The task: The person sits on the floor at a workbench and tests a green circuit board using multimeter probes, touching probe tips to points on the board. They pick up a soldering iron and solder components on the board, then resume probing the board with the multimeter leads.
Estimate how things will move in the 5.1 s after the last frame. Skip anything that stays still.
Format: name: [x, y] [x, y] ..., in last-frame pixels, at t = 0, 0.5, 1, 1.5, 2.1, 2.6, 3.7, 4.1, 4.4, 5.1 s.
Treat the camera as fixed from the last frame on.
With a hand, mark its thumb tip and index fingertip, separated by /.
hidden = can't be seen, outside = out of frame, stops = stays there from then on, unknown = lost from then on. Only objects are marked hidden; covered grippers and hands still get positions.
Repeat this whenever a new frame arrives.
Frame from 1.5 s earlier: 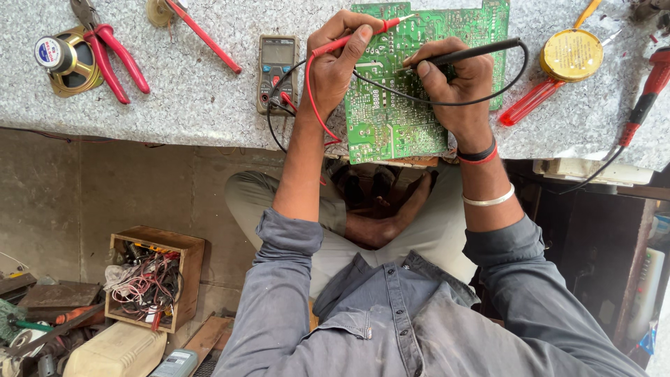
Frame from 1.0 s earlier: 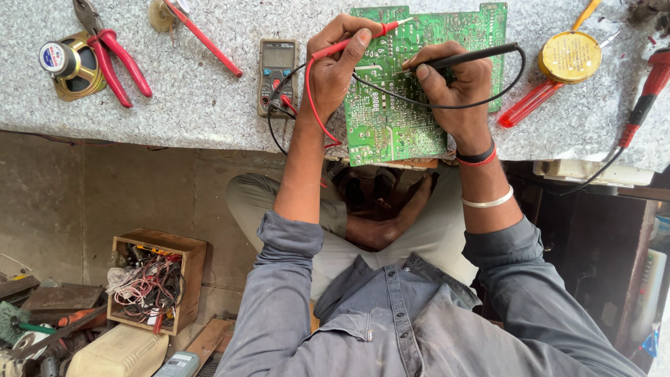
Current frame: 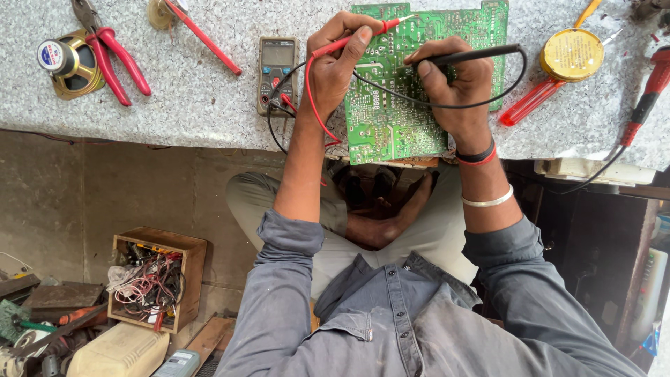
black multimeter probe: [462, 58] [462, 60] [479, 84] [451, 90] [452, 90] [454, 94] [452, 94] [450, 96] stops
right hand: [419, 64]/[415, 60] [418, 67]/[416, 61] [451, 63]/[463, 48] [418, 74]/[417, 68] [420, 81]/[419, 72] [424, 86]/[420, 79] [425, 89]/[419, 79] [424, 90]/[419, 79] [422, 92]/[418, 81] [421, 96]/[416, 84]

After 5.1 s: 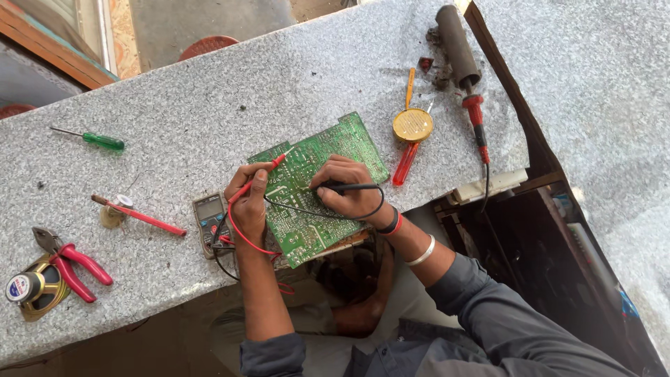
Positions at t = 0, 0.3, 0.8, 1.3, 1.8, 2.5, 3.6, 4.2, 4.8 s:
black multimeter probe: [343, 187] [337, 201] [316, 218] [337, 189] [340, 187] [344, 186] [340, 186] [347, 176] [339, 190]
left hand: [263, 170]/[269, 167] [264, 171]/[269, 169] [267, 171]/[275, 165] [272, 168]/[278, 165] [273, 167]/[280, 164] [265, 165]/[276, 162] [266, 167]/[278, 162] [267, 167]/[279, 164] [254, 175]/[257, 174]
right hand: [324, 193]/[317, 186] [316, 202]/[310, 195] [300, 211]/[293, 200] [315, 180]/[311, 173] [318, 181]/[315, 175] [322, 177]/[318, 173] [317, 181]/[313, 177] [326, 166]/[321, 163] [320, 180]/[318, 175]

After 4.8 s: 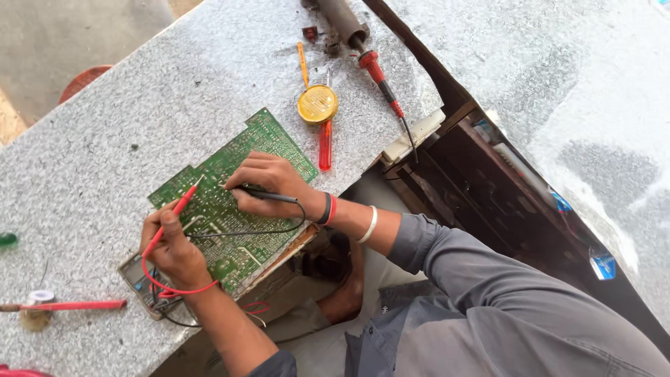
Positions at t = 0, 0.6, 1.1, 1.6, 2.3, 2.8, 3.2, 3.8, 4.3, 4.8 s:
black multimeter probe: [262, 194] [262, 195] [263, 195] [264, 192] [267, 189] [270, 185] stops
left hand: [168, 211]/[175, 207] [165, 212]/[175, 207] [166, 212]/[176, 206] [167, 209]/[180, 204] [172, 203]/[182, 199] [173, 200]/[184, 195] [174, 199]/[186, 194] stops
right hand: [237, 192]/[232, 188] [239, 195]/[233, 190] [240, 194]/[234, 191] [241, 192]/[235, 189] [244, 186]/[237, 185] [244, 183]/[237, 182] stops

